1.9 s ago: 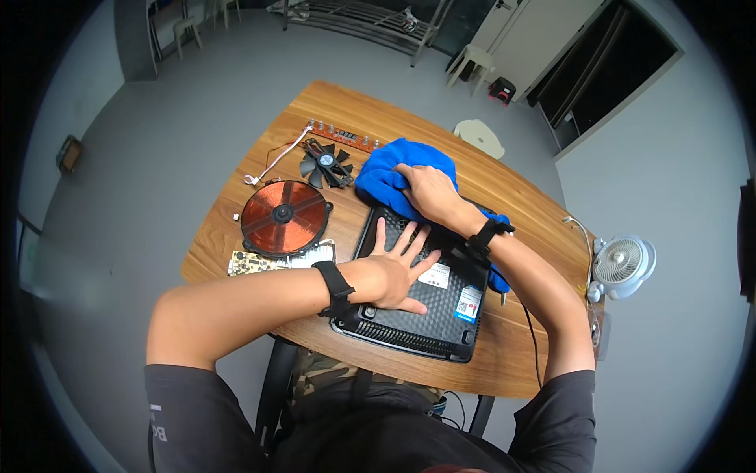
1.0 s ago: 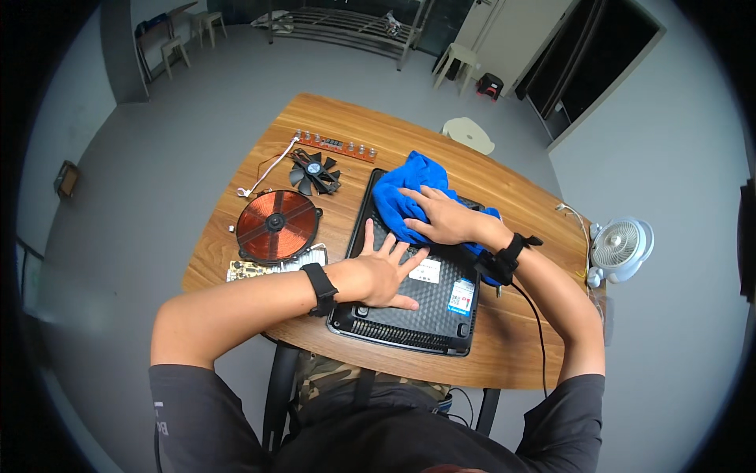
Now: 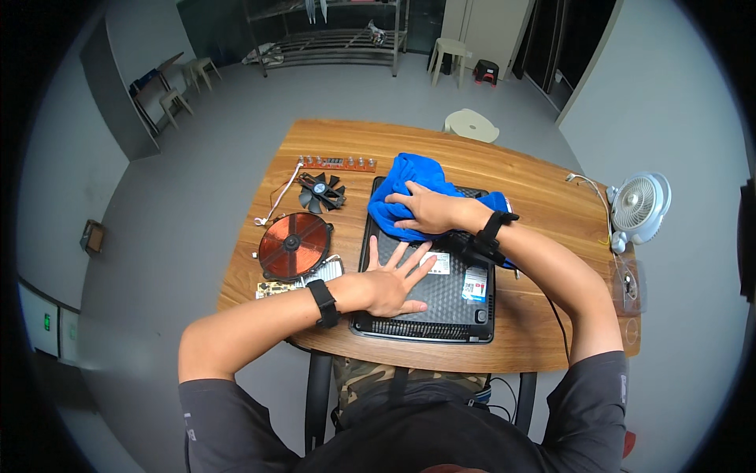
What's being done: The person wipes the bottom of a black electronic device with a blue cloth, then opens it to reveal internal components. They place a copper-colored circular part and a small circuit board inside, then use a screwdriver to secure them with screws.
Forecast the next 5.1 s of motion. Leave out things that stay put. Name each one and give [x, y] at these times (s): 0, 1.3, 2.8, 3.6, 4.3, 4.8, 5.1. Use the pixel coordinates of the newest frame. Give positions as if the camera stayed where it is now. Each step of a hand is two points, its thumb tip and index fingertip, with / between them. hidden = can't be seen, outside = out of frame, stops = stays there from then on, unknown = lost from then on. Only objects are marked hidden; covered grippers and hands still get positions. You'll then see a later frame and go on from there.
blue cloth: [411, 194] [458, 223] [473, 231] [471, 212] [472, 258] [482, 262] [487, 265]
left hand: [427, 308]/[431, 258] [419, 333]/[433, 264] [427, 304]/[426, 239] unknown
right hand: [397, 224]/[387, 199] [468, 259]/[457, 231] [476, 287]/[467, 247] [471, 237]/[471, 207] [488, 308]/[464, 288] [495, 311]/[480, 290] [486, 301]/[484, 279]

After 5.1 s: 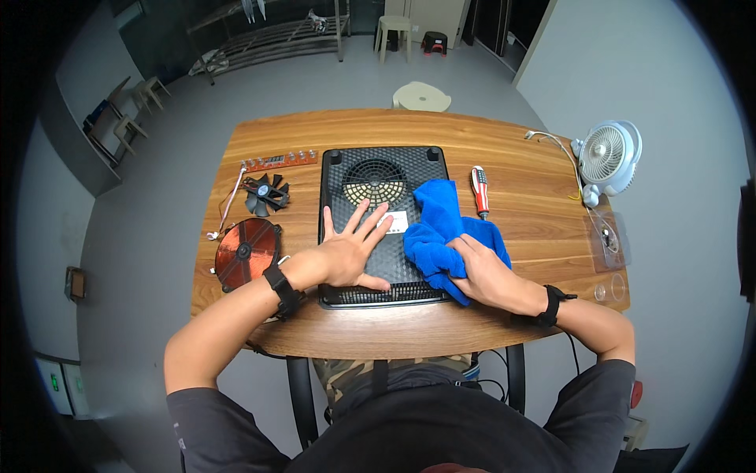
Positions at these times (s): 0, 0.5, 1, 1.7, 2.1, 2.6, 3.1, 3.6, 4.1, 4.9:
blue cloth: [446, 240] [441, 246] [426, 243] [414, 242] [391, 249] [383, 251] [361, 272] [366, 270] [431, 244] [418, 241]
right hand: [452, 278]/[445, 255] [452, 285]/[424, 263] [414, 289]/[389, 255] [415, 287]/[385, 255] [391, 285]/[361, 261] [392, 288]/[360, 254] [353, 300]/[321, 292] [373, 284]/[336, 273] [441, 242]/[409, 217] [416, 255]/[384, 222]

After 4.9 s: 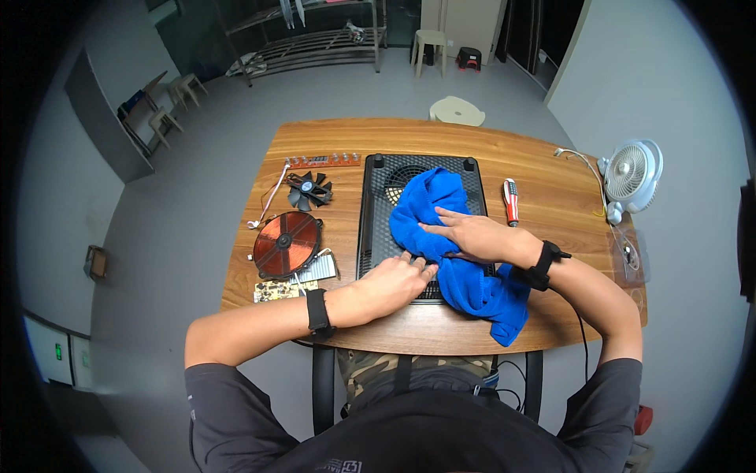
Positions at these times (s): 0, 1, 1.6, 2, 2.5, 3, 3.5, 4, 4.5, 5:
blue cloth: [452, 245] [408, 228] [452, 231] [483, 235] [470, 222] [473, 229] [506, 251] [606, 219] [559, 245] [560, 261]
left hand: [412, 283]/[431, 263] [418, 291]/[422, 278] [413, 286]/[433, 267] [410, 286]/[431, 266] [409, 284]/[429, 263] [409, 284]/[428, 263] [406, 282]/[428, 263] [406, 285]/[424, 262] [414, 286]/[417, 270] [388, 265]/[374, 232]
right hand: [449, 258]/[422, 225] [399, 221]/[366, 213] [451, 233]/[420, 211] [460, 221]/[455, 189] [430, 194]/[435, 168] [437, 208]/[452, 196] [480, 229]/[481, 219] [577, 152]/[580, 141] [562, 224]/[559, 204] [498, 193]/[505, 178]

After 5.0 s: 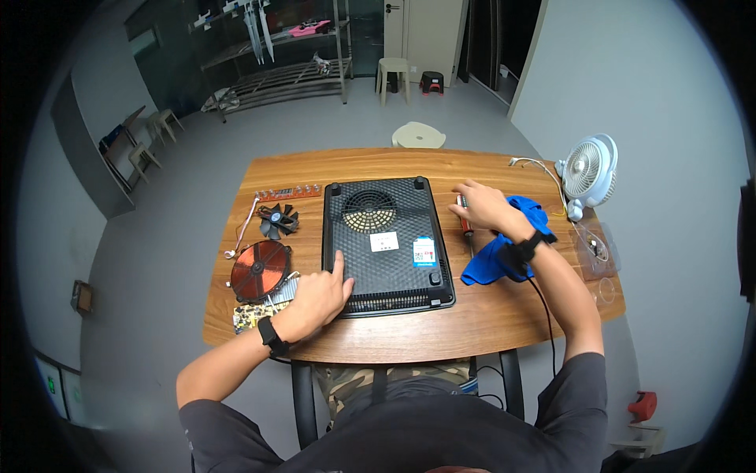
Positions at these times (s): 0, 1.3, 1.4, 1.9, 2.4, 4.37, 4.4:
black plastic cooker casing: [385, 244] [381, 229] [376, 227] [358, 223] [335, 223] [381, 245] [382, 244]
left hand: [352, 283]/[338, 253] [341, 252]/[327, 232] [361, 220]/[339, 194] [420, 195]/[391, 144] [362, 183]/[335, 134] [319, 248]/[314, 235] [320, 249]/[314, 235]
right hand: [451, 207]/[458, 192] [407, 145]/[407, 136] [398, 142]/[401, 130] [374, 125]/[378, 110] [370, 146]/[372, 144] [431, 234]/[443, 238] [432, 234]/[444, 238]

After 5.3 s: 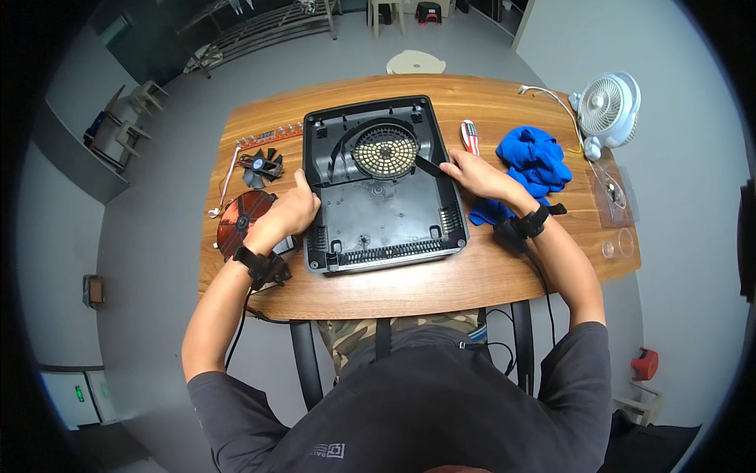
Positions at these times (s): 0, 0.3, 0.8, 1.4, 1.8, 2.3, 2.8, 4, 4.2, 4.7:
black plastic cooker casing: [380, 186] [384, 196] stops
left hand: [313, 197]/[296, 181] [317, 207]/[295, 181] [322, 212]/[300, 182] [322, 213]/[299, 184] [321, 210]/[301, 183] [320, 212]/[300, 184] [288, 207]/[281, 185] [252, 284]/[236, 268] [258, 293]/[239, 272] [260, 294]/[247, 271]
right hand: [439, 166]/[452, 169] [447, 181]/[460, 184] [452, 187]/[467, 190] [451, 187]/[465, 188] [451, 185]/[465, 186] [451, 185]/[464, 187] [460, 176]/[475, 182] [283, 184]/[299, 178] [268, 189]/[283, 186] [277, 191]/[283, 191]

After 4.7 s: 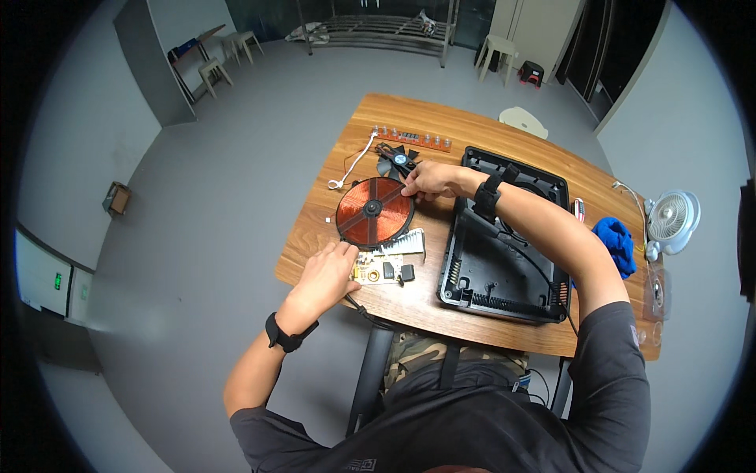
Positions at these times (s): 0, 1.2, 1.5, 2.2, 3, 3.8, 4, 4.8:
round copper coil: [374, 209] [473, 179] [545, 200] [531, 209] stops
beige circuit board with heatsink: [378, 267] [435, 264] [506, 264] [507, 269] [507, 270] [500, 266] stops
left hand: [354, 285]/[351, 258] [404, 281]/[401, 251] [478, 275]/[483, 243] [484, 276]/[489, 248] [488, 277]/[483, 254] [455, 228]/[459, 224] [435, 204]/[436, 201] [381, 204]/[382, 196]
right hand: [402, 192]/[407, 195] [498, 162]/[499, 169] [560, 190]/[562, 196] [544, 197]/[543, 202] [542, 206]/[541, 208] [573, 204]/[579, 204] [570, 218]/[580, 219] [559, 221]/[568, 230]

